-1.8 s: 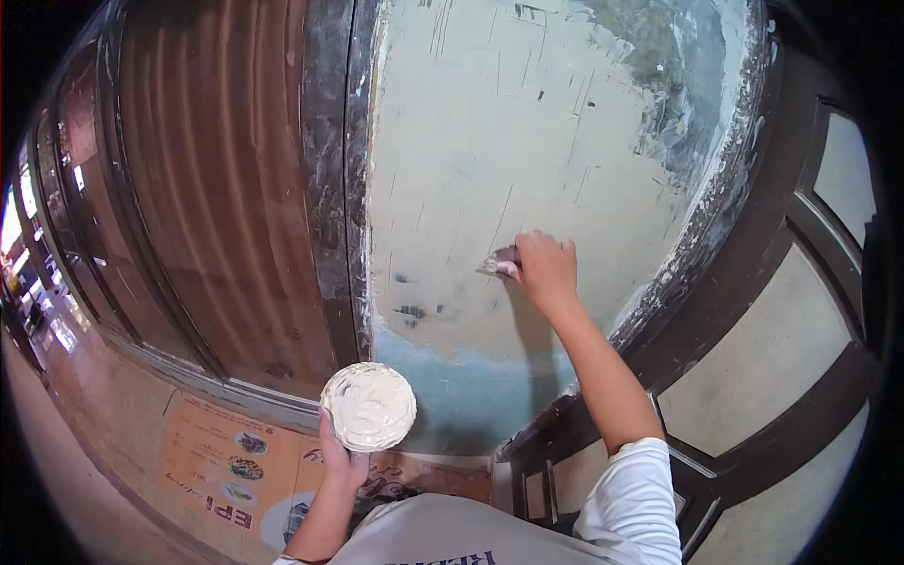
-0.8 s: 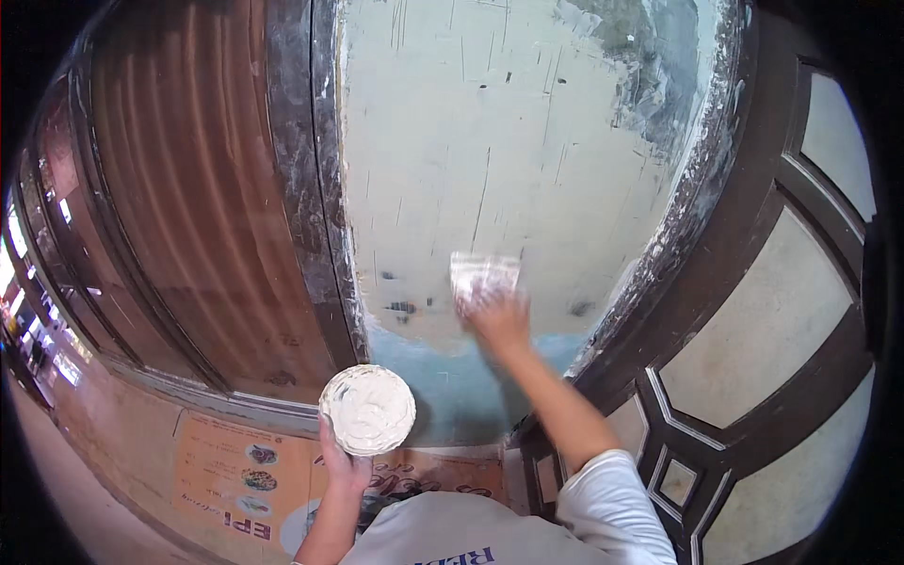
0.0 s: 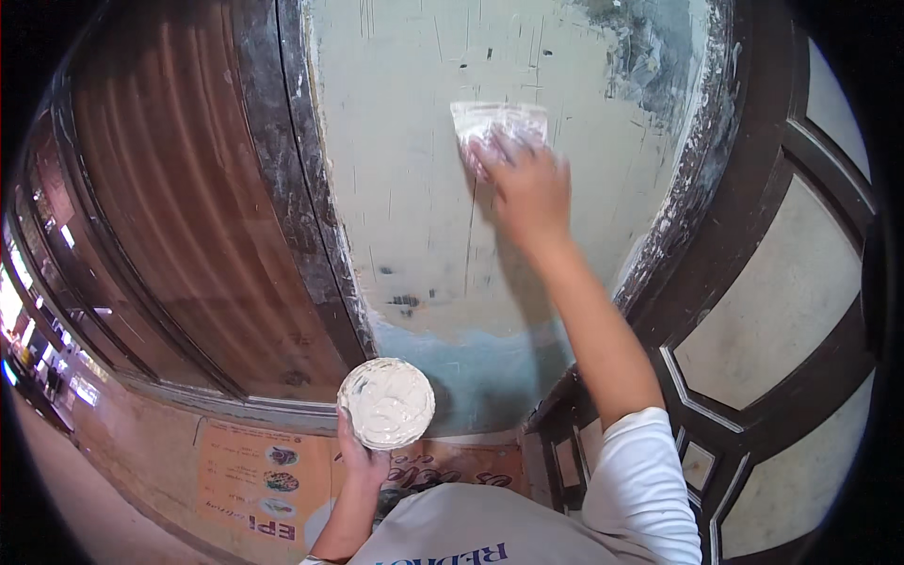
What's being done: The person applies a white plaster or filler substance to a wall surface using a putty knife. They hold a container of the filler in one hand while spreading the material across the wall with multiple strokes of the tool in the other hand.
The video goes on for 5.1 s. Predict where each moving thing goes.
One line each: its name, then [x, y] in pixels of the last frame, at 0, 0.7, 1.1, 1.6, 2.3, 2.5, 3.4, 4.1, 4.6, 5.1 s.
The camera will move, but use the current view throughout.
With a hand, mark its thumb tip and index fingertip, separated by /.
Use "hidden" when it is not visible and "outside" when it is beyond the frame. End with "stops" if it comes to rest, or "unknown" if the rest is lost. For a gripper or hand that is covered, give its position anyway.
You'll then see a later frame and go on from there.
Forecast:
round tub of white filler: [386, 404] [398, 403] [433, 391] [450, 389] [443, 403] [430, 388] [390, 353] [402, 363] [412, 362] [416, 361]
red plastic putty knife: [499, 133] [499, 347] [494, 361] [508, 367] [503, 367] [482, 356] [455, 338] [469, 333] stops
left hand: [337, 408]/[361, 386] [350, 404]/[375, 386] [383, 394]/[407, 375] [403, 397]/[425, 375] [402, 420]/[420, 394] [385, 402]/[403, 380] [343, 361]/[365, 343] [356, 370]/[378, 349] [365, 371]/[386, 348] [369, 369]/[391, 346]
right hand: [494, 192]/[474, 159] [516, 349]/[511, 341] [509, 374]/[505, 357] [519, 377]/[512, 363] [514, 376]/[506, 363] [505, 363]/[499, 346] [474, 346]/[468, 335] [480, 348]/[470, 332] [485, 349]/[475, 329] [490, 346]/[480, 328]

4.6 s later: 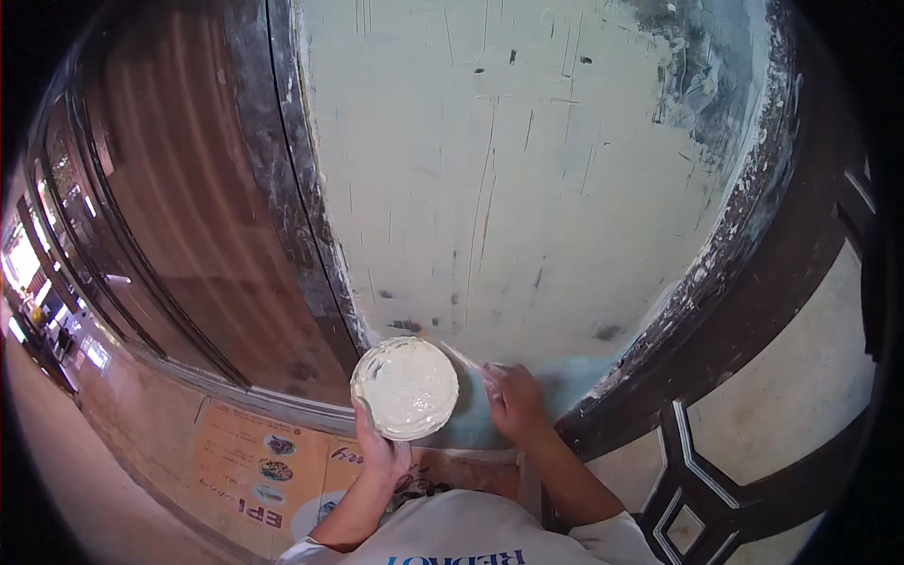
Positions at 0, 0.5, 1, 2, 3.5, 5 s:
red plastic putty knife: [472, 364] [470, 364] [473, 372] [513, 331] [493, 389] [494, 373]
right hand: [484, 383]/[476, 362] [490, 381]/[482, 361] [480, 387]/[471, 366] [535, 334]/[532, 322] [522, 400]/[514, 384] [515, 352]/[515, 347]

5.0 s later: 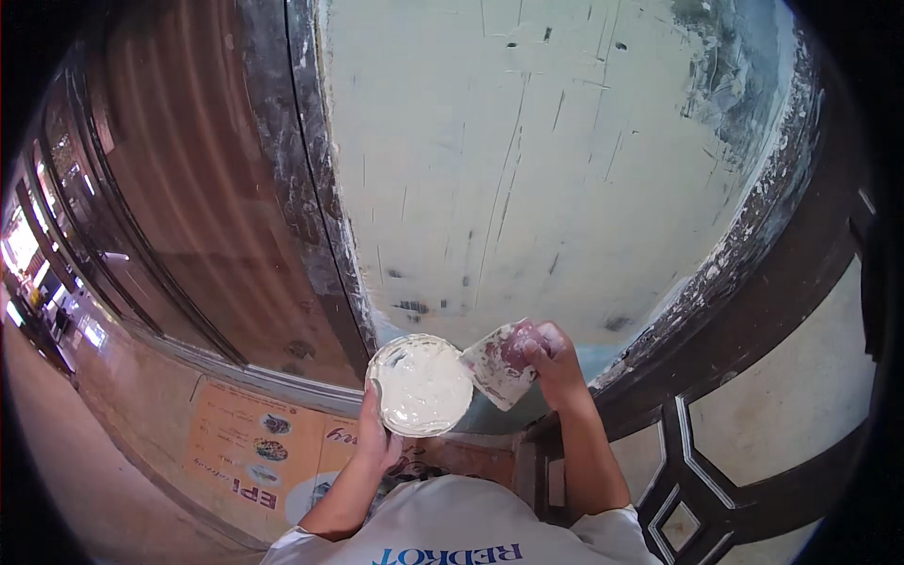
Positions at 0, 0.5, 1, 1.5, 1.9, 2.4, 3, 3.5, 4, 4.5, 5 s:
round tub of white filler: [420, 384] [415, 386] [415, 389] [411, 396] [395, 390] [390, 389] [384, 388] [383, 384] stops
red plastic putty knife: [503, 362] [492, 375] [475, 372] [472, 383] [498, 340] [506, 306] [497, 311] [511, 265] [545, 138] [531, 220] outside
left hand: [368, 379]/[396, 364] [367, 382]/[395, 365] [364, 386]/[393, 370] [360, 393]/[387, 377] [344, 389]/[374, 370] unknown
right hand: [526, 341]/[525, 336] [504, 354]/[502, 323] [481, 357]/[469, 322] [463, 378]/[488, 355] [499, 340]/[523, 324] [513, 315]/[530, 300] [504, 318]/[518, 304] [520, 273]/[532, 245] [558, 142]/[580, 107] [536, 220]/[560, 187] outside

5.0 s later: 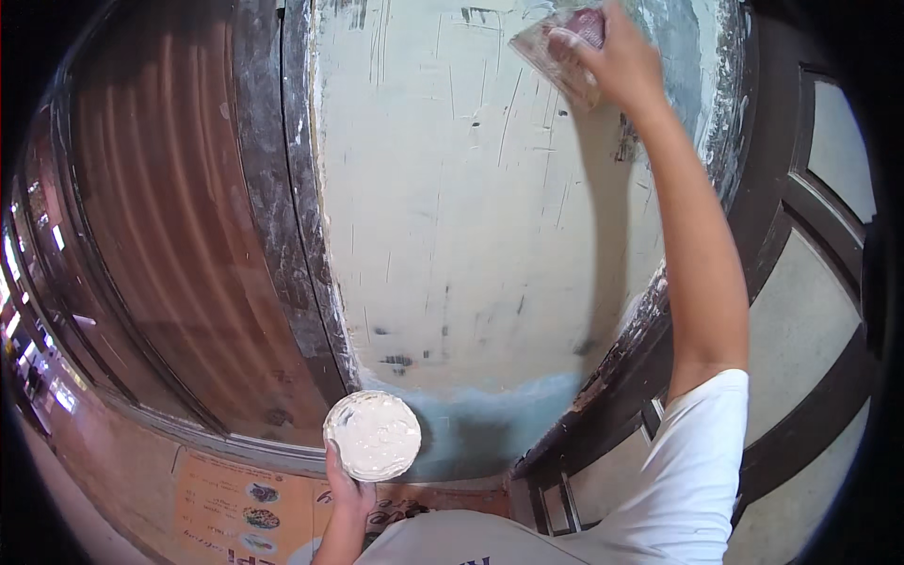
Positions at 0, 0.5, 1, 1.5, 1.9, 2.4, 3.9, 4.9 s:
round tub of white filler: [373, 435] [375, 436] [374, 428] [405, 432] [418, 438] [420, 443] [416, 431] [411, 436]
red plastic putty knife: [561, 54] [479, 154] [492, 201] [454, 395] [471, 395] [510, 391] [617, 99] [515, 123]
right hand: [562, 44]/[592, 23] [483, 151]/[507, 114] [490, 191]/[531, 156] [445, 385]/[467, 358] [464, 392]/[488, 369] [507, 390]/[528, 378] [608, 96]/[637, 81] [521, 122]/[543, 85]

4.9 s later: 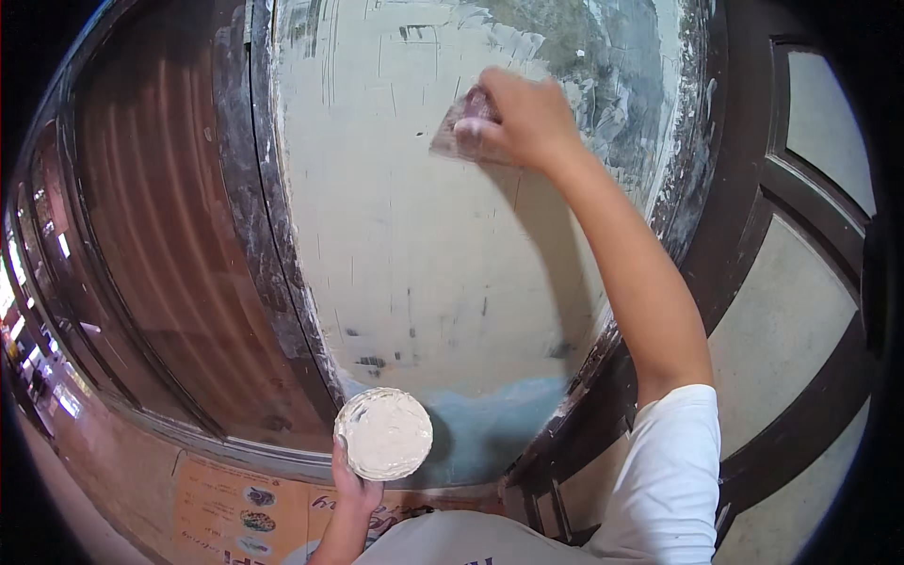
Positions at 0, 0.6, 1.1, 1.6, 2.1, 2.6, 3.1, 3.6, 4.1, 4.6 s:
round tub of white filler: [383, 434] [372, 429] [373, 431] [379, 434] [372, 440] [376, 442] [381, 444] [404, 441] [452, 438] [451, 451]
red plastic putty knife: [466, 130] [518, 69] [536, 94] [516, 196] [530, 122] [487, 314] [573, 56] [498, 425] [515, 413] [511, 419]
right hand: [472, 128]/[492, 90] [510, 52]/[553, 40] [533, 80]/[576, 68] [516, 193]/[541, 165] [532, 118]/[565, 89] [487, 316]/[508, 299] [574, 29]/[609, 18] [494, 408]/[504, 399] [504, 405]/[522, 380] [503, 411]/[521, 391]

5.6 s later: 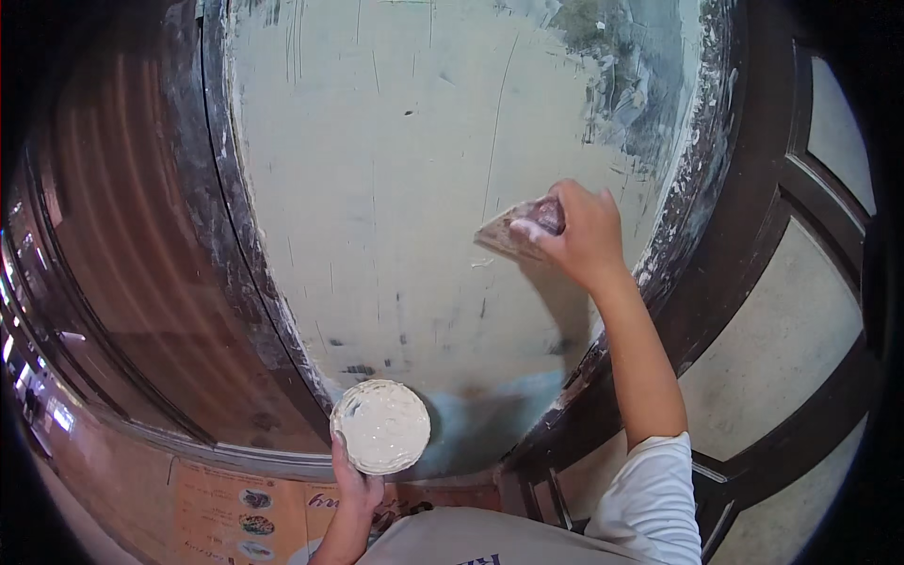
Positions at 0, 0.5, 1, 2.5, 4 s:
round tub of white filler: [380, 427] [382, 422] hidden [407, 479] [360, 459]
red plastic putty knife: [517, 230] [514, 199] [582, 23] [500, 404] [423, 419]
right hand: [519, 235]/[547, 208] [512, 198]/[543, 171] [576, 10]/outside [530, 409]/[519, 422] [439, 441]/[437, 425]

